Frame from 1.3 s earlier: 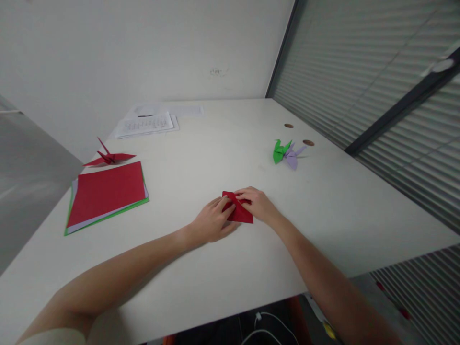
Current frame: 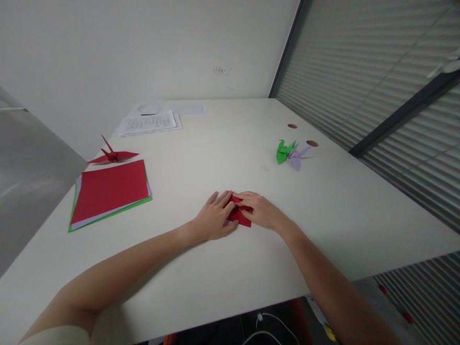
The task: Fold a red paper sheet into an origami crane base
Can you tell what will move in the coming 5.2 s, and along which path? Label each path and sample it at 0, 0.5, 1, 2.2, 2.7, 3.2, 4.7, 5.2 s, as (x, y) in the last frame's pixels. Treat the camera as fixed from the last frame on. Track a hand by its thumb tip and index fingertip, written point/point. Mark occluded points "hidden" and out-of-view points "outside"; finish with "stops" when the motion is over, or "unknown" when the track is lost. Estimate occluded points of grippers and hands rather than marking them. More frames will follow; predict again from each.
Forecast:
right hand: (243, 209)/(232, 209) (243, 210)/(232, 210) (242, 210)/(232, 210) (243, 211)/(231, 208) (243, 213)/(234, 214) (242, 213)/(236, 215) stops

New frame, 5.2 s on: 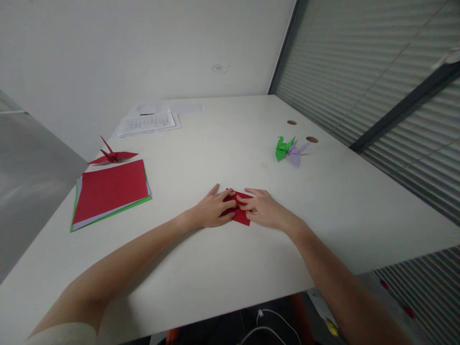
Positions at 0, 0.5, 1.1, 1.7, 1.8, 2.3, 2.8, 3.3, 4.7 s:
small folded red paper: (239, 208) (240, 207) (240, 207) (235, 209) (234, 210) (234, 211) (231, 194) stops
left hand: (234, 213)/(237, 208) (234, 213)/(237, 209) (234, 215)/(243, 200) (230, 207)/(235, 202) (230, 207)/(235, 195) (228, 205)/(230, 189) (226, 202)/(224, 205) (226, 219)/(229, 217) (227, 215)/(238, 214)
right hand: (246, 211)/(239, 214) (252, 224)/(243, 213) (239, 232)/(244, 210) (237, 199)/(237, 190) (236, 203)/(236, 191) (238, 204)/(234, 193) (239, 201)/(233, 204) (246, 199)/(243, 200) (242, 191)/(240, 189)

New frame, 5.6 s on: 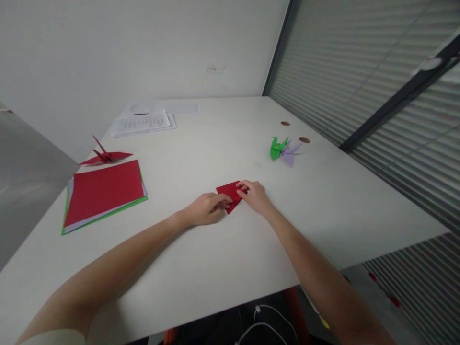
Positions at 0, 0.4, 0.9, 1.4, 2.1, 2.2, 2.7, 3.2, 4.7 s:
left hand: (218, 209)/(233, 206) (222, 213)/(231, 216) (224, 215)/(230, 219) (223, 215)/(237, 211) (225, 213)/(239, 210) (226, 213)/(237, 211) (228, 214)/(239, 210) (229, 214)/(237, 210) (231, 217)/(238, 212)
right hand: (239, 191)/(236, 188) (238, 191)/(235, 188) (239, 192)/(238, 188) (239, 192)/(238, 188) (238, 191)/(238, 189) (238, 192)/(238, 189) (238, 191)/(238, 189) (238, 192)/(238, 189) (251, 184)/(242, 185)

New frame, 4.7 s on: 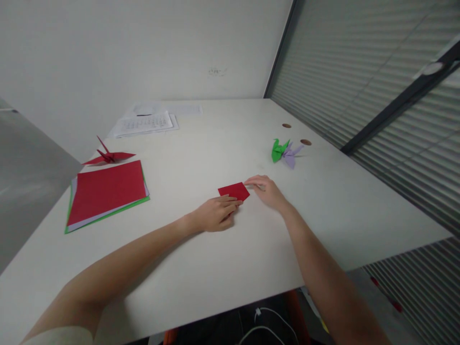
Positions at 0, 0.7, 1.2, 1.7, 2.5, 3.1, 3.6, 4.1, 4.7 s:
small folded red paper: (234, 194) (240, 198) (241, 199) (239, 203) (240, 210) stops
left hand: (232, 219)/(239, 214) (239, 223)/(240, 210) (237, 225)/(238, 211) (235, 225)/(237, 211) (236, 218)/(238, 206) (232, 207)/(234, 204) (231, 206)/(233, 202) (231, 207)/(234, 204) (235, 211)/(235, 202)
right hand: (253, 186)/(244, 186) (243, 193)/(243, 185) (243, 190)/(242, 189) (246, 200)/(234, 198) (248, 206)/(235, 207) (247, 208)/(234, 208) stops

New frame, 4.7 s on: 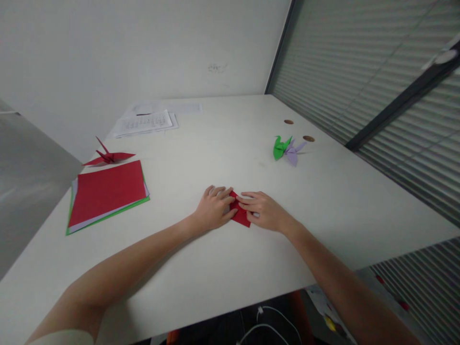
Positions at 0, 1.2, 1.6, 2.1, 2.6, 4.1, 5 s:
left hand: (236, 210)/(236, 201) (236, 209)/(238, 204) (235, 209)/(239, 203) (237, 215)/(234, 207) (238, 214)/(234, 208) (238, 215)/(238, 198) (233, 220)/(243, 206)
right hand: (247, 210)/(236, 208) (245, 213)/(235, 208) (247, 212)/(235, 207) (243, 216)/(233, 210) (243, 217)/(233, 210) (242, 228)/(238, 213) (246, 238)/(242, 217)

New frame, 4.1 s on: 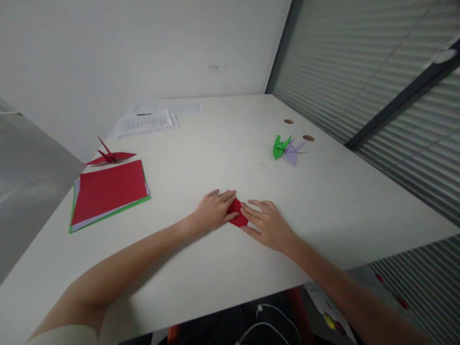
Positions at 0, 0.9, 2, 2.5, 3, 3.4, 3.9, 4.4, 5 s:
left hand: (239, 213)/(238, 198) (233, 219)/(243, 205) (234, 219)/(245, 211) (237, 231)/(246, 219) (237, 236)/(246, 220) (228, 231)/(237, 226) (228, 227)/(237, 225) (229, 226)/(243, 221) (231, 228)/(242, 222)
right hand: (242, 227)/(239, 211) (246, 237)/(242, 216) (246, 237)/(241, 225) (243, 233)/(240, 224) (251, 217)/(246, 219) (247, 210)/(247, 213) (246, 208)/(248, 212) stops

